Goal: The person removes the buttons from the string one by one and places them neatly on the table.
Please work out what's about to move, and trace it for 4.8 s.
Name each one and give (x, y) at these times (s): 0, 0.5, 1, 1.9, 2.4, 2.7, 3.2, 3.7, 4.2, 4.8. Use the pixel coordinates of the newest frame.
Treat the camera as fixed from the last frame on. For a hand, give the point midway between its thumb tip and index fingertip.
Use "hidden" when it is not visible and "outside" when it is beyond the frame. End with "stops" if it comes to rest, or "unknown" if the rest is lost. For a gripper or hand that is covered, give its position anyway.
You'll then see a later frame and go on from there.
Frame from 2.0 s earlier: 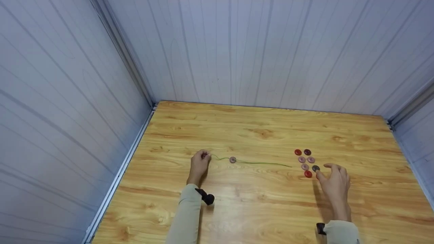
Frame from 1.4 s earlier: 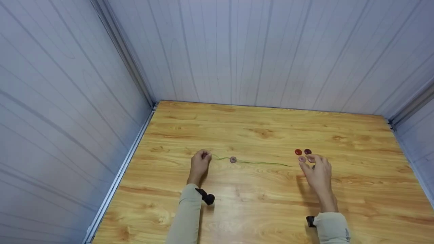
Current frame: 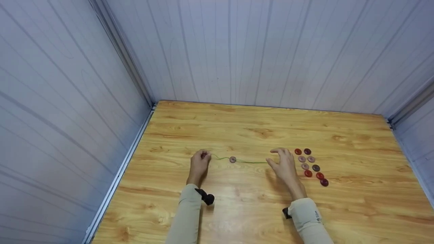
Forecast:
green string: (250, 162) (249, 162) (243, 161) (237, 160) (227, 158) (226, 158) (227, 158) (228, 159) stops
right hand: (266, 154) (256, 153) (246, 155) (236, 158) (232, 158) (230, 158) (229, 158) (232, 158) stops

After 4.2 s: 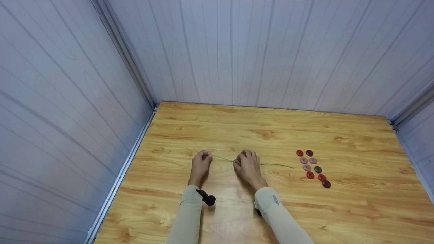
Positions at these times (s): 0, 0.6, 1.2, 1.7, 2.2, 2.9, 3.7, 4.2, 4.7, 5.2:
pale pink button: (236, 161) (238, 159) (244, 159) (228, 162) (228, 162) (228, 162) (232, 161) (238, 161) (243, 161) (246, 161)
green string: (230, 161) (232, 159) (238, 159) (237, 166) (231, 158) (229, 155) (229, 155) (232, 159) (237, 161) (241, 161)
right hand: (234, 160) (236, 158) (242, 158) (239, 158) (233, 160) (228, 160) (231, 160) (236, 160) (241, 160) (245, 160)

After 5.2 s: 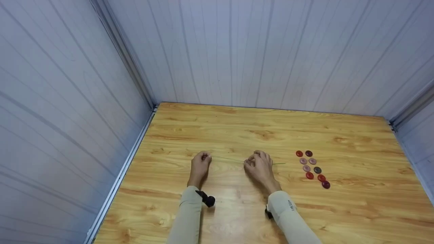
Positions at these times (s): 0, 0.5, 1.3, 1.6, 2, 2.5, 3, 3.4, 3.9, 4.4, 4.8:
pale pink button: (246, 161) (253, 161) (264, 161) (268, 162) (275, 162) (281, 163) (286, 164) (290, 164) (294, 165) (298, 165) (299, 166)
green string: (241, 161) (245, 161) (248, 161) (248, 161) stops
right hand: (245, 160) (251, 160) (263, 161) (267, 161) (273, 162) (280, 163) (285, 164) (289, 164) (293, 165) (298, 165) (299, 166)

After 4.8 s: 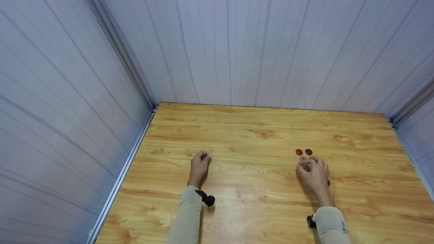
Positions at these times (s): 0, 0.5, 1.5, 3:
pale pink button: (299, 164) (302, 165) (307, 173) (313, 179)
right hand: (298, 164) (301, 164) (307, 173) (311, 180)

